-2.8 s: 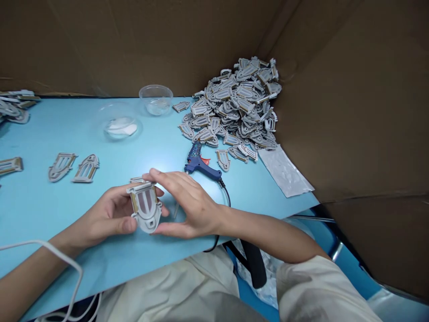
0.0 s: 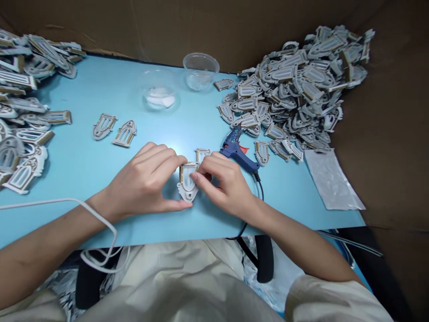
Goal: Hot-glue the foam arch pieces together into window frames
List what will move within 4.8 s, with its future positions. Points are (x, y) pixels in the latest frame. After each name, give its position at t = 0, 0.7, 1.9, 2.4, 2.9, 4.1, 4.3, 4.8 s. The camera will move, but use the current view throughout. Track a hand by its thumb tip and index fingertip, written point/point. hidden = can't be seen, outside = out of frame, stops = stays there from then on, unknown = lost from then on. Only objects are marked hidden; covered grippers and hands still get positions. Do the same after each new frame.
white and gold foam arch window with pane: (188, 182) (192, 189) (194, 192) (194, 191) (183, 162) stops
left hand: (195, 195)/(188, 168) (201, 211)/(198, 171) (201, 210)/(199, 174) (199, 208)/(198, 173) (186, 176)/(179, 154) stops
right hand: (191, 174)/(202, 184) (239, 154)/(231, 167) (204, 176)/(200, 178) (206, 172)/(206, 181) (224, 40)/(227, 53) (205, 40)/(196, 43) (203, 46)/(201, 49) (200, 56)/(198, 54)

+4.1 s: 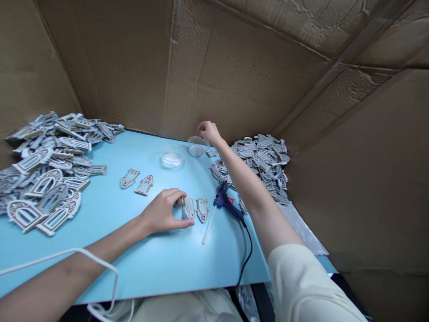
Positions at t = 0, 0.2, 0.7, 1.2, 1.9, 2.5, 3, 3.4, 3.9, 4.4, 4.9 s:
white and gold foam arch window with pane: (202, 209) (202, 209) (202, 209) (202, 209) (202, 209) (205, 208) (213, 220) (214, 221) (195, 220) hidden hidden
white and gold foam arch window with pane: (189, 208) (189, 209) (188, 209) (190, 209) (198, 220) (197, 221) (194, 221) (194, 218) hidden hidden hidden
left hand: (192, 221)/(185, 204) (192, 222)/(186, 204) (191, 222)/(185, 204) (193, 225)/(189, 201) (203, 241)/(200, 203) (202, 244)/(198, 205) (198, 243)/(197, 203) (199, 238)/(199, 204) (182, 193)/(182, 190) (182, 194)/(181, 193) (173, 189)/(175, 192)
right hand: (203, 133)/(197, 132) (201, 135)/(200, 136) (199, 139)/(197, 137) (200, 139)/(198, 129) (236, 195)/(225, 186) (202, 222)/(200, 189) (209, 250)/(224, 192) (207, 248)/(218, 193) (188, 247)/(190, 194) (200, 207)/(198, 191) (205, 197)/(201, 186)

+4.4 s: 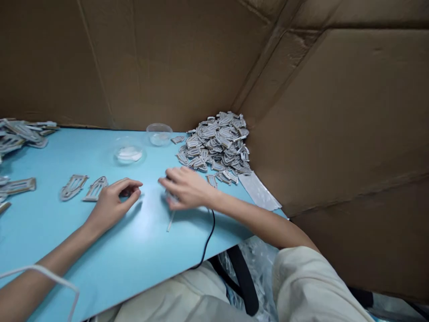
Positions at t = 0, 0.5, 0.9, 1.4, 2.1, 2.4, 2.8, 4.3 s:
open foam arch frame piece: (73, 187) (73, 187) (73, 187) (119, 213) (138, 219) stops
open foam arch frame piece: (95, 189) (95, 189) (95, 191) (152, 199) (162, 199) stops
small clear plastic pane: hidden hidden hidden hidden hidden hidden (128, 140) (138, 191)
left hand: (141, 189)/(142, 187) (132, 186)/(136, 188) (33, 168)/(41, 166) (102, 216)/(129, 213) (113, 184)/(125, 183) (115, 184)/(127, 183) (116, 184)/(126, 183) (136, 186)/(134, 192)
right hand: (166, 196)/(162, 181) (171, 185)/(166, 175) (93, 186)/(90, 179) (156, 202)/(136, 193) (122, 153)/(127, 148) (128, 152)/(128, 150) (131, 137)/(126, 139) (193, 192)/(198, 185)

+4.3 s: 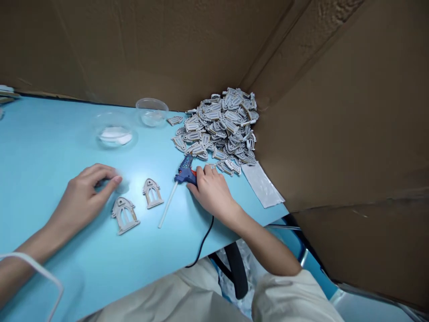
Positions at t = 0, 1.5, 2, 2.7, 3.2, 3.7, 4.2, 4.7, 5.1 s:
blue hot glue gun: (187, 173) (255, 189) stops
white and gold foam arch window with pane: hidden (202, 149) (157, 192) (145, 211) stops
small clear plastic pane: (123, 182) (125, 174) (120, 173) (112, 173) stops
left hand: (119, 178)/(119, 183) (120, 178)/(119, 185) (115, 174)/(119, 163) (149, 228)/(152, 194) (148, 228)/(150, 197) stops
right hand: (189, 184)/(196, 175) (197, 154)/(197, 149) (155, 202)/(160, 184) (147, 230)/(145, 202) (151, 223)/(144, 215) (152, 223)/(150, 214) (153, 218)/(147, 216) stops

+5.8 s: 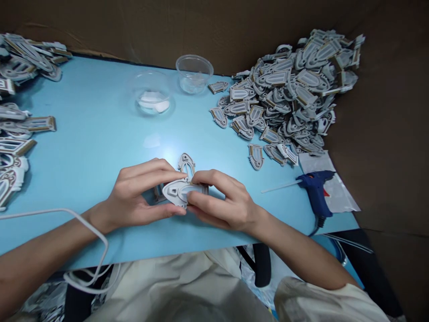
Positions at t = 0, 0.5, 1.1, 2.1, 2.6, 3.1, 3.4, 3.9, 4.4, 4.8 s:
white and gold foam arch window with pane: (185, 192) (185, 193) (185, 192) (181, 182) (225, 118) (191, 162) (181, 176) (181, 183) (180, 186) (180, 187)
left hand: (189, 210)/(193, 179) (188, 210)/(194, 178) (189, 210)/(194, 177) (183, 197)/(186, 167) (164, 155)/(171, 132) (177, 175)/(176, 132) (183, 192)/(185, 157) (186, 201)/(188, 163) (188, 207)/(194, 168) (189, 209)/(195, 170)
right hand: (191, 203)/(187, 199) (189, 205)/(184, 196) (189, 206)/(191, 201) (211, 183)/(203, 162) (230, 126)/(227, 126) (204, 166)/(201, 159) (198, 187)/(191, 169) (212, 202)/(198, 171) (190, 196)/(177, 186) (190, 200)/(180, 188)

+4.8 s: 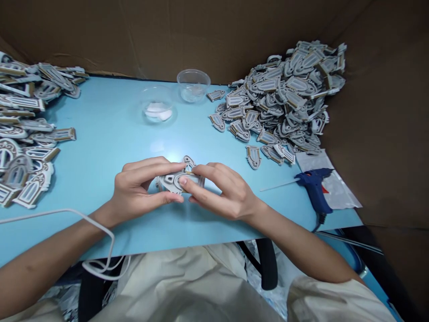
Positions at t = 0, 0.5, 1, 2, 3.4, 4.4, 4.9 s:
white and gold foam arch window with pane: (182, 182) (184, 186) (183, 183) (181, 182) (183, 190) (186, 198) (185, 199)
left hand: (189, 200)/(193, 166) (189, 202)/(195, 166) (186, 200)/(191, 163) (190, 201)/(194, 165) (184, 206)/(188, 171) (192, 220)/(204, 180) (191, 220)/(204, 181)
right hand: (191, 195)/(182, 183) (191, 199)/(181, 189) (194, 211)/(184, 188) (191, 191)/(185, 180) (226, 229)/(228, 225) (190, 205)/(185, 202) (191, 206)/(188, 204)

